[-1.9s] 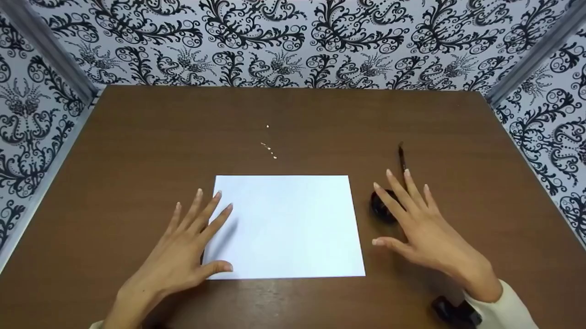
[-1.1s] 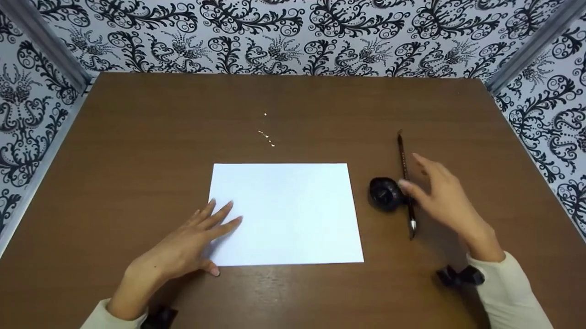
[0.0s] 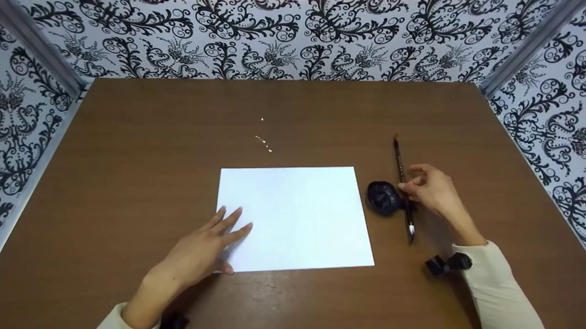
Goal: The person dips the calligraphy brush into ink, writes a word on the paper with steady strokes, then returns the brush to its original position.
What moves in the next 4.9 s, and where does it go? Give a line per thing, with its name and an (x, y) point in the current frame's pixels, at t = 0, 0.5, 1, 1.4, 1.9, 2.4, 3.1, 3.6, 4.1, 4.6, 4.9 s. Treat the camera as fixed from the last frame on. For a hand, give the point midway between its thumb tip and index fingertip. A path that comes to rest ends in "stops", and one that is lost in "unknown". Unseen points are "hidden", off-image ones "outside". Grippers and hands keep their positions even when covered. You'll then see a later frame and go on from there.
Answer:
dark calligraphy brush: (404, 189) (449, 159) (441, 145) (416, 153) (412, 151) (421, 146) (333, 126) (274, 126) (250, 129) (248, 134) (247, 135)
right hand: (407, 178) (452, 154) (433, 155) (412, 163) (410, 164) (418, 155) (339, 135) (282, 135) (259, 139) (256, 144) (255, 146)

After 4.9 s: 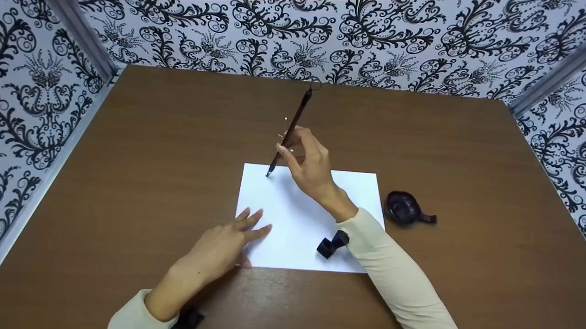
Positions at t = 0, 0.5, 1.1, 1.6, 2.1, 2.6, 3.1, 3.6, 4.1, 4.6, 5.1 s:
dark calligraphy brush: (289, 133) (284, 136) (274, 144) (268, 149) (288, 133) (287, 134) (283, 136) stops
right hand: (282, 144) (277, 148) (268, 156) (266, 160) (281, 146) stops

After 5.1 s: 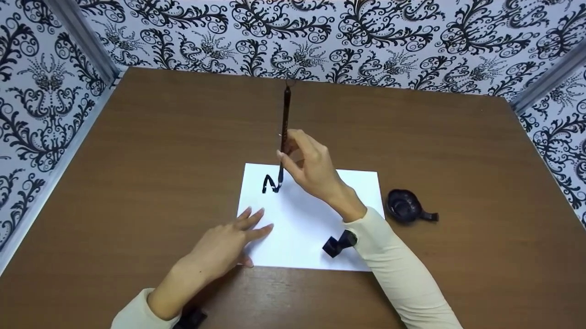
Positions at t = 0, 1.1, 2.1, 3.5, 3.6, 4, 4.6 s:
dark calligraphy brush: (284, 137) (292, 131) (315, 134) (312, 136) stops
right hand: (280, 149) (287, 142) (307, 146) (304, 148) stops

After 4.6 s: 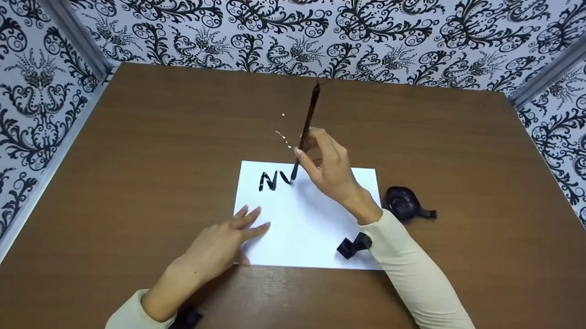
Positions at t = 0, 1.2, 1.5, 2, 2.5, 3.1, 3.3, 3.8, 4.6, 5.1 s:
dark calligraphy brush: (305, 133) (307, 133) (310, 131) (314, 128) (317, 126) (319, 125) (329, 119) (343, 125) (341, 131) (341, 132)
right hand: (299, 146) (303, 145) (306, 142) (308, 140) (311, 137) (313, 134) (321, 129) (332, 138) stops

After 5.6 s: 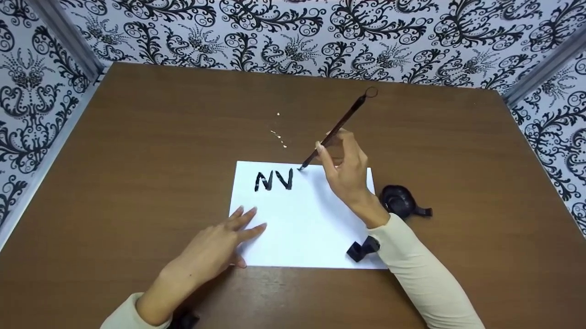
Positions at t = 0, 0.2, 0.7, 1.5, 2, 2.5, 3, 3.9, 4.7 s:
dark calligraphy brush: (333, 133) (331, 133) (327, 135) (323, 138) (319, 141) (328, 137) (343, 126) (339, 130) (333, 133)
right hand: (323, 143) (322, 144) (320, 147) (316, 151) (312, 154) (321, 151) (333, 140) (330, 143) (326, 146)

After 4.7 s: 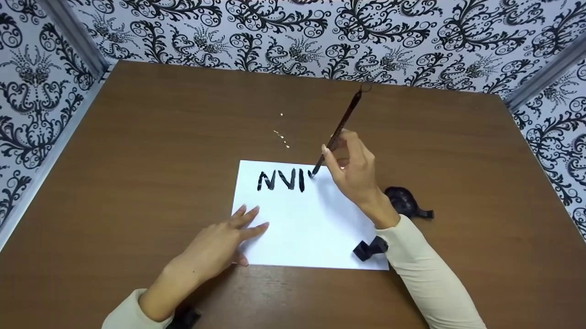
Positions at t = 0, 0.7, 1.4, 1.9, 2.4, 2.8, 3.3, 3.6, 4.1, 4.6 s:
dark calligraphy brush: (337, 133) (329, 137) (325, 140) (336, 133) (341, 129) (338, 132) (336, 133) (335, 133) (333, 134) (330, 136)
right hand: (329, 146) (324, 150) (320, 154) (329, 147) (332, 143) (331, 144) (329, 145) stops

